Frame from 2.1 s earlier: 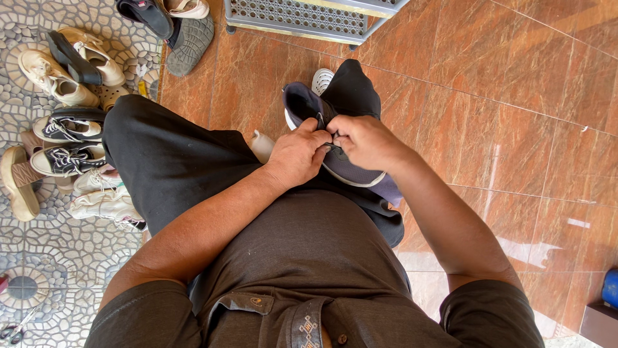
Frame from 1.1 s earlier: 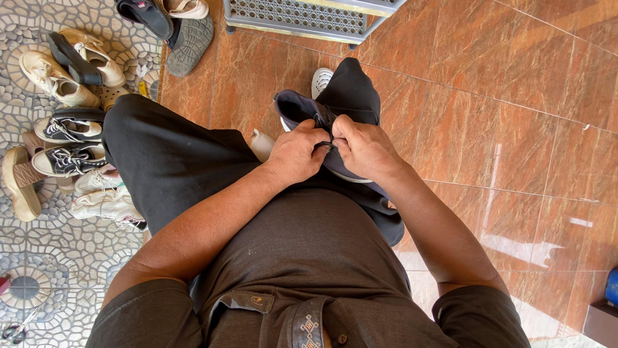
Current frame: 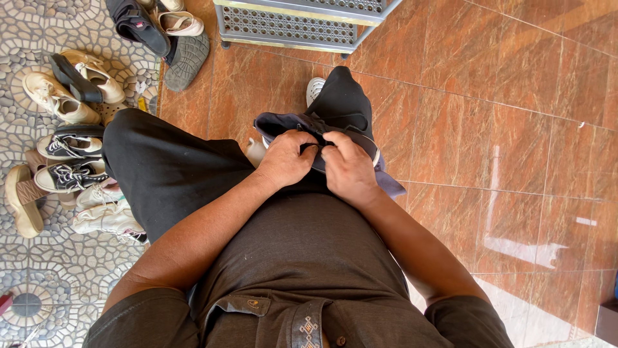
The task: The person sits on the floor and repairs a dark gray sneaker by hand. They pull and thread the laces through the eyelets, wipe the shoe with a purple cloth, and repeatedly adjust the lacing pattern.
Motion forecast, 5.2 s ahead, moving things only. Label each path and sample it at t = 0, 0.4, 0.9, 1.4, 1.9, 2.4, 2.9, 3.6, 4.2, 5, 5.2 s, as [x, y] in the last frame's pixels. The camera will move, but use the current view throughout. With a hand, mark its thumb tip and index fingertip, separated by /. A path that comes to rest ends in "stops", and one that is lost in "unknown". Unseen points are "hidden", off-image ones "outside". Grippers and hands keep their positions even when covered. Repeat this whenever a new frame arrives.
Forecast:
dark gray sneaker with white sole: [320, 141] [319, 144] [323, 143] [328, 151] [320, 148] [314, 148] [320, 153] [320, 154] [321, 157] [314, 154] [314, 156]
black shoelace: [322, 143] [367, 166] [461, 208] [466, 199] [379, 183] [331, 150] [334, 147] [326, 138] [324, 144] stops
left hand: [314, 148]/[315, 145] [311, 145]/[312, 143] [318, 143]/[318, 142] [309, 136]/[309, 140] [300, 148]/[290, 107] [303, 144]/[302, 132] [315, 136]/[318, 134] [316, 137]/[320, 136] [317, 146]/[319, 144] [309, 132]/[306, 126] [310, 134]/[307, 126]
right hand: [328, 158]/[328, 155] [487, 206]/[478, 179] outside outside [454, 157]/[453, 145] [339, 152]/[332, 144] [338, 149]/[338, 144] [332, 146]/[335, 146] [330, 147]/[333, 146] [327, 143]/[334, 143] [327, 143]/[334, 144]

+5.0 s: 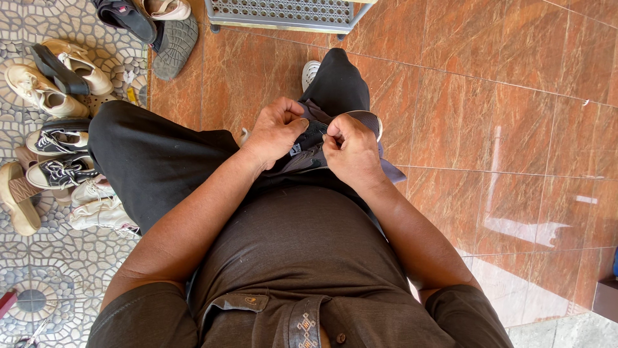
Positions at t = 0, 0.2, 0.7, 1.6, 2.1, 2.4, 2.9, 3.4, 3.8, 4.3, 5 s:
dark gray sneaker with white sole: [313, 145] [312, 147] [318, 147] [313, 150] [330, 144] [328, 132] [318, 125] [321, 128] [297, 99] [267, 115] [256, 46]
black shoelace: [320, 133] [320, 134] [322, 132] [322, 142] [231, 83] [225, 92] [315, 119] [312, 129] [290, 108] [252, 119] [240, 48]
purple cloth: [390, 170] [390, 170] [390, 170] [390, 170] [390, 170] [390, 170] [390, 170] [390, 170] [373, 94] outside outside
left hand: [307, 122]/[304, 115] [308, 124]/[304, 115] [312, 131]/[313, 129] [295, 118]/[299, 123] [52, 9]/outside [65, 49]/[63, 29] [299, 131]/[289, 137] [293, 120]/[303, 129] [270, 106]/[280, 95] [239, 107]/[252, 105] [218, 55]/[238, 49]
right hand: [326, 134]/[333, 134] [326, 134]/[333, 135] [328, 134]/[332, 135] [348, 127]/[354, 120] [372, 126]/[377, 119] [375, 111]/[380, 106] [358, 107]/[363, 101] [344, 145]/[351, 107] [379, 105]/[377, 107] outside [354, 1]/outside

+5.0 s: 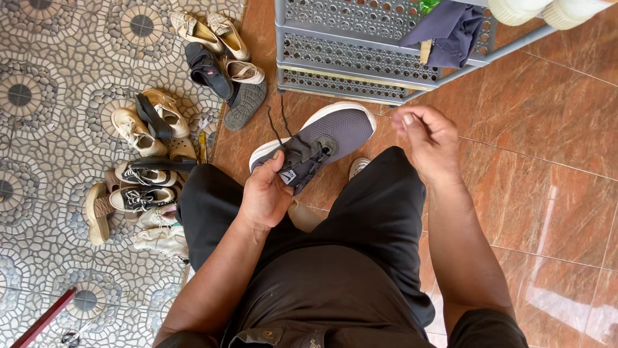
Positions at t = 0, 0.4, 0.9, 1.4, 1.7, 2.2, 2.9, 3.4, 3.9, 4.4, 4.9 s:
dark gray sneaker with white sole: [312, 148] [284, 187] [298, 209] [309, 219] [298, 209] [301, 197] [290, 178] [350, 228] [342, 224] stops
black shoelace: [297, 147] [305, 187] [308, 187] [307, 210] [294, 193] [318, 205] [365, 188] [363, 231] [357, 225] [349, 219] [345, 220]
left hand: [279, 155]/[296, 147] [299, 203]/[296, 223] [296, 215]/[307, 215] [302, 217]/[312, 214] [309, 219]/[316, 228] [288, 199]/[300, 198] [254, 178]/[269, 172] [347, 205]/[356, 211] [335, 224]/[326, 204] [338, 231]/[338, 217] [334, 227]/[340, 220]
right hand: [405, 117]/[399, 113] [273, 162]/[275, 141] [302, 147]/[292, 130] [296, 186]/[290, 160] [310, 193]/[295, 167] [350, 163]/[338, 143] [458, 181]/[438, 185] [377, 220]/[371, 221] [364, 219]/[360, 220] [353, 209]/[352, 212] [349, 213]/[347, 216]

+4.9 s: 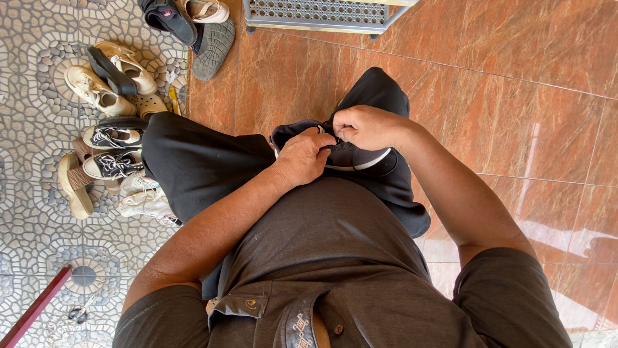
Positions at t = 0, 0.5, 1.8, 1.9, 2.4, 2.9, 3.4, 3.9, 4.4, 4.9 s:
dark gray sneaker with white sole: [336, 149] [335, 149] [328, 105] [317, 85] [189, 29] [313, 79] [341, 78] [309, 88] [295, 89] [291, 106]
black shoelace: [339, 142] [338, 143] [319, 112] [310, 100] [294, 112] [316, 83] [331, 94] [305, 104] [300, 104] [296, 125]
left hand: [328, 150]/[334, 143] [328, 151]/[333, 142] [318, 122]/[322, 110] [307, 108]/[310, 94] [199, 76]/[193, 52] [292, 130]/[298, 110] [272, 112]/[277, 121] [269, 99]/[291, 86] [262, 100]/[286, 88] [254, 100]/[277, 93]
right hand: [342, 133]/[341, 137] [339, 132]/[336, 139] [330, 122]/[326, 116] [327, 133]/[323, 133] [356, 186]/[361, 189] [365, 76]/[358, 51] [383, 64]/[383, 53] [350, 104]/[329, 77] [300, 133]/[308, 124] [307, 150]/[316, 152]

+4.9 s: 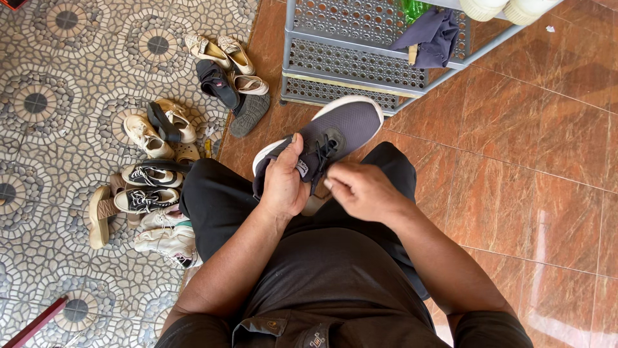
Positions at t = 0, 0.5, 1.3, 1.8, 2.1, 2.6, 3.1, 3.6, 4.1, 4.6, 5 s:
dark gray sneaker with white sole: [321, 145] [313, 147] [312, 147] [310, 151] [313, 143] [313, 151] [312, 149] [329, 159] [334, 158] [317, 145] [294, 141]
black shoelace: [323, 159] [323, 150] [323, 151] [323, 158] [318, 155] [320, 158] [320, 158] [327, 171] [336, 166] [317, 162] [335, 173]
left hand: [294, 137]/[311, 135] [297, 146]/[311, 143] [298, 151]/[315, 145] [291, 147]/[306, 140] [280, 139]/[298, 135] [290, 146]/[309, 142] [290, 145]/[303, 141] [301, 146]/[323, 146] [311, 156]/[326, 152] [291, 147]/[300, 141] [274, 140]/[285, 136]
right hand: [329, 181]/[336, 183] [324, 164]/[326, 158] [330, 153]/[333, 145] [331, 164]/[335, 166] [337, 157]/[340, 148] [322, 158]/[328, 154] [322, 171]/[330, 173] [371, 144]/[371, 127] [380, 139]/[369, 128] [324, 189]/[322, 199] [378, 192]/[370, 203]

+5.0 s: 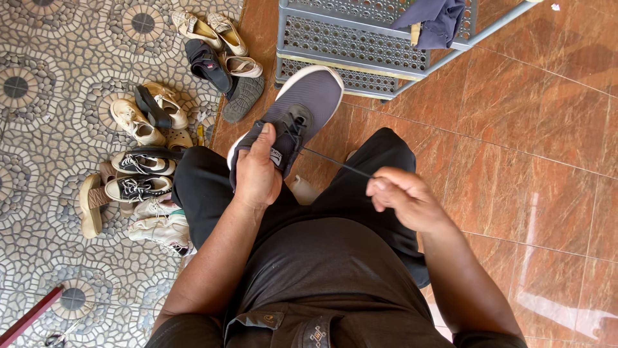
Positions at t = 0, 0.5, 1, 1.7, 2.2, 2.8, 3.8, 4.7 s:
dark gray sneaker with white sole: [290, 128] [335, 169] [319, 151] [314, 145] [315, 142] [352, 182] [379, 198] [374, 196]
black shoelace: [333, 161] [359, 145] [447, 137] [340, 169] [324, 161] [368, 170] [391, 187] [375, 184]
left hand: [268, 127]/[279, 122] [326, 163]/[337, 162] [286, 137]/[316, 141] [285, 135]/[313, 135] [290, 138]/[323, 139] [337, 148]/[364, 164] [367, 187]/[374, 177] [369, 184]/[363, 183]
right hand: [378, 181]/[370, 193] [390, 113]/[375, 121] [569, 139]/[553, 133] [366, 179]/[366, 173] [327, 166]/[329, 168] [400, 161]/[398, 162] [392, 192]/[392, 190] [384, 190]/[387, 195]

